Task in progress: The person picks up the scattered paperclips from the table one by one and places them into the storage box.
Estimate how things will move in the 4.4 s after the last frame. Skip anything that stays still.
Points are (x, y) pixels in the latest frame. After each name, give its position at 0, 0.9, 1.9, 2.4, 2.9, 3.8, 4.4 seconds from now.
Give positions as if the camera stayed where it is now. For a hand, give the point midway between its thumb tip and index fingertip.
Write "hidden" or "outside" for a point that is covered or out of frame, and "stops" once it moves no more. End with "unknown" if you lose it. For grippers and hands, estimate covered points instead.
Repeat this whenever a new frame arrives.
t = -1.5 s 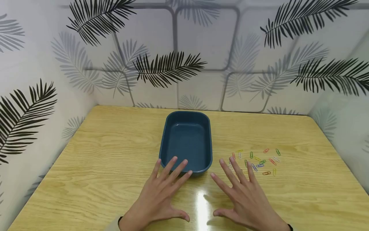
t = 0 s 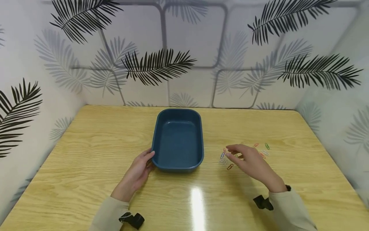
green paperclip: (267, 146) (267, 146) (265, 145) (245, 139) (219, 134) (191, 137) (180, 151)
right hand: (223, 149) (263, 137) (259, 139) (242, 132) (218, 128) (191, 131) (190, 131)

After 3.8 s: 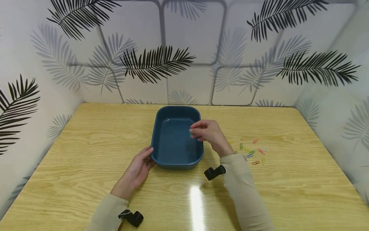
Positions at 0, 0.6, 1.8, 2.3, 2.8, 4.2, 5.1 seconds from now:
green paperclip: (191, 134) (181, 149) stops
white paperclip: (225, 159) (225, 159) (225, 159) (225, 159) (224, 158) (220, 156) (222, 140)
right hand: (191, 128) (190, 129) (223, 136) (224, 149) (221, 154) (220, 155) (220, 138)

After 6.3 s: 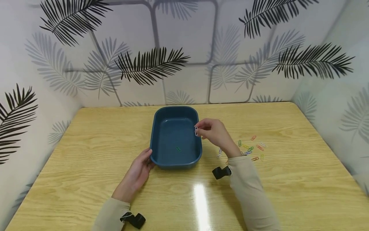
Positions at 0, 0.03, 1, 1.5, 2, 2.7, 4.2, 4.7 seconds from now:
white paperclip: (196, 132) (196, 132) (190, 141) (187, 151) stops
right hand: (196, 128) (196, 128) (192, 130) (193, 131) (205, 135) (213, 140) (218, 151) (217, 151)

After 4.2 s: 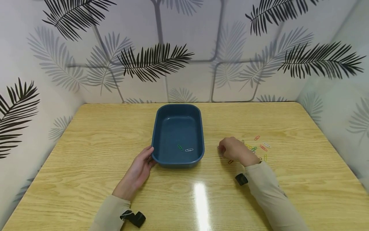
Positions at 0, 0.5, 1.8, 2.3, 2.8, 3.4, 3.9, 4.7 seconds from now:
white paperclip: (221, 153) (219, 149) (216, 142) (205, 141) (196, 143) (193, 145) (182, 160) (182, 160)
right hand: (221, 150) (219, 150) (213, 139) (206, 136) (198, 140) stops

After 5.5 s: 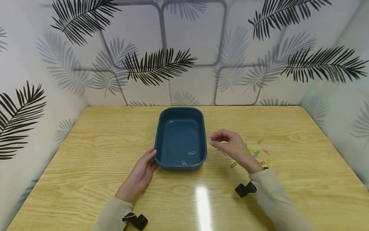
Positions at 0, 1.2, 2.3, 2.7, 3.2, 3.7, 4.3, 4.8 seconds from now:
red paperclip: (266, 151) (266, 151) (264, 152) (263, 152) (263, 150) (260, 146) (254, 143) (246, 139)
right hand: (210, 138) (261, 134) unknown

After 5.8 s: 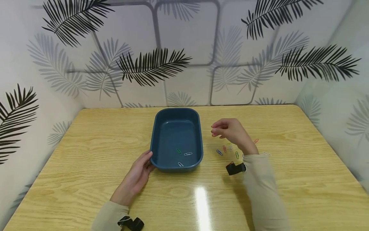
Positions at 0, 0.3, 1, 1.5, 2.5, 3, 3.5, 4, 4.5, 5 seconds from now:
red paperclip: (212, 132) (202, 132) (191, 133) (191, 134) (191, 147) stops
right hand: (211, 128) (202, 128) (190, 129) (190, 129) (195, 127) (207, 125) (222, 130) (234, 141) (238, 150) (238, 152)

